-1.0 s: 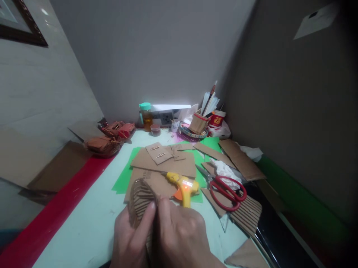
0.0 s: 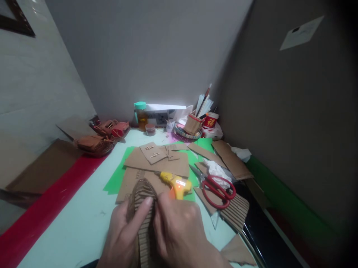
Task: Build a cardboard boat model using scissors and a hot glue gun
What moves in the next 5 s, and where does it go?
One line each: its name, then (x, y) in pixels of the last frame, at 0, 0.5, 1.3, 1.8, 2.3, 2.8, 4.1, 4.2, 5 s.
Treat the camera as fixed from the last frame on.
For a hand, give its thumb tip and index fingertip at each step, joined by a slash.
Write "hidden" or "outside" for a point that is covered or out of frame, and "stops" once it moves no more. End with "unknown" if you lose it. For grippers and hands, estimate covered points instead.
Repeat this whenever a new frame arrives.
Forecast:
corrugated cardboard boat hull: (144, 234) (147, 227) (153, 226) (150, 227) (150, 225) (144, 224) (138, 204) (137, 203) (135, 207)
left hand: (154, 197)/(152, 210) (152, 192)/(151, 187) (139, 181)/(154, 174) (136, 184)/(151, 183) (136, 180)/(156, 181) (134, 178)/(148, 170) (116, 176)/(131, 168) (115, 177)/(133, 168) (124, 175)/(139, 170)
right hand: (159, 207)/(155, 217) (162, 201)/(156, 208) (169, 188)/(166, 200) (171, 192)/(160, 190) (171, 185)/(161, 184) (157, 207)/(154, 207) (145, 226)/(149, 204) (147, 224)/(149, 204) (150, 227)/(143, 226)

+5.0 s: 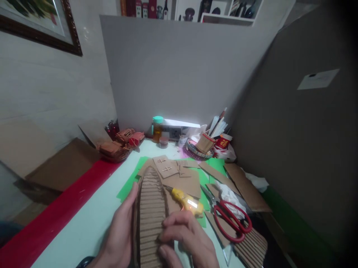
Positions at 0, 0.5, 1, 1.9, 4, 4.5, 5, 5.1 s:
corrugated cardboard boat hull: (150, 220) (152, 228) (152, 230) (143, 238) (161, 222) (163, 224) (156, 224) (149, 228)
left hand: (142, 186)/(155, 183) (150, 188)/(162, 185) (152, 190)/(163, 188) (138, 184)/(140, 175) outside/(161, 263) unknown
right hand: (165, 245)/(160, 243) (169, 235)/(160, 226) (166, 237)/(165, 210) (153, 265)/(159, 206) (183, 219)/(179, 199) (184, 218)/(180, 200) (179, 225)/(176, 205) (173, 229)/(170, 210)

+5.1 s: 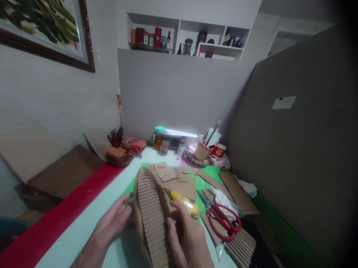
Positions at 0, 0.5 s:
corrugated cardboard boat hull: (151, 218) (136, 232)
left hand: (128, 198)/(132, 193) (125, 188)/(127, 182)
right hand: (171, 219)/(169, 205) (156, 238)/(152, 223)

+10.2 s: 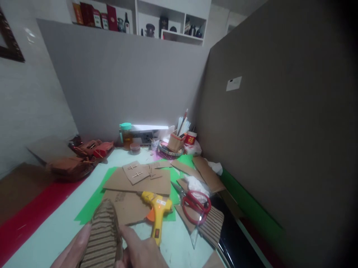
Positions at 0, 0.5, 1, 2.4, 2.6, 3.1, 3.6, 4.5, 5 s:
corrugated cardboard boat hull: (102, 246) (74, 235) (43, 224) (42, 215) stops
cardboard panel with two windows: (136, 172) (136, 172) (136, 172) (131, 167) (125, 168) (111, 197) (103, 206) (101, 218) (104, 219)
right hand: outside/(115, 232) (143, 229)/(133, 220) (175, 225)/(161, 226) (130, 171)/(133, 165) (134, 161)/(137, 161) (131, 187)/(137, 187) (116, 209)/(108, 203) (111, 215)/(113, 202) (110, 238)/(118, 197)

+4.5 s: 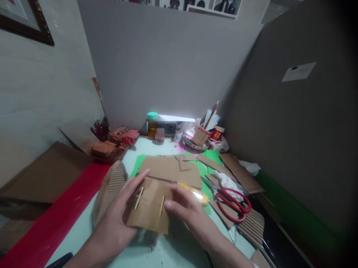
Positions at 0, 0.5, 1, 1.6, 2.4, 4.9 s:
cardboard panel with two windows: (151, 203) (150, 204) (111, 182) (110, 182) (108, 189) (111, 188)
left hand: (148, 209)/(146, 172) (144, 218)/(152, 176) (112, 190)/(114, 163) (106, 173)/(106, 163) (109, 177)/(107, 170) (102, 178)/(100, 172)
right hand: (164, 202)/(159, 190) (165, 223)/(161, 186) (112, 210)/(121, 164) (112, 203)/(115, 167) (116, 208)/(110, 173) unknown

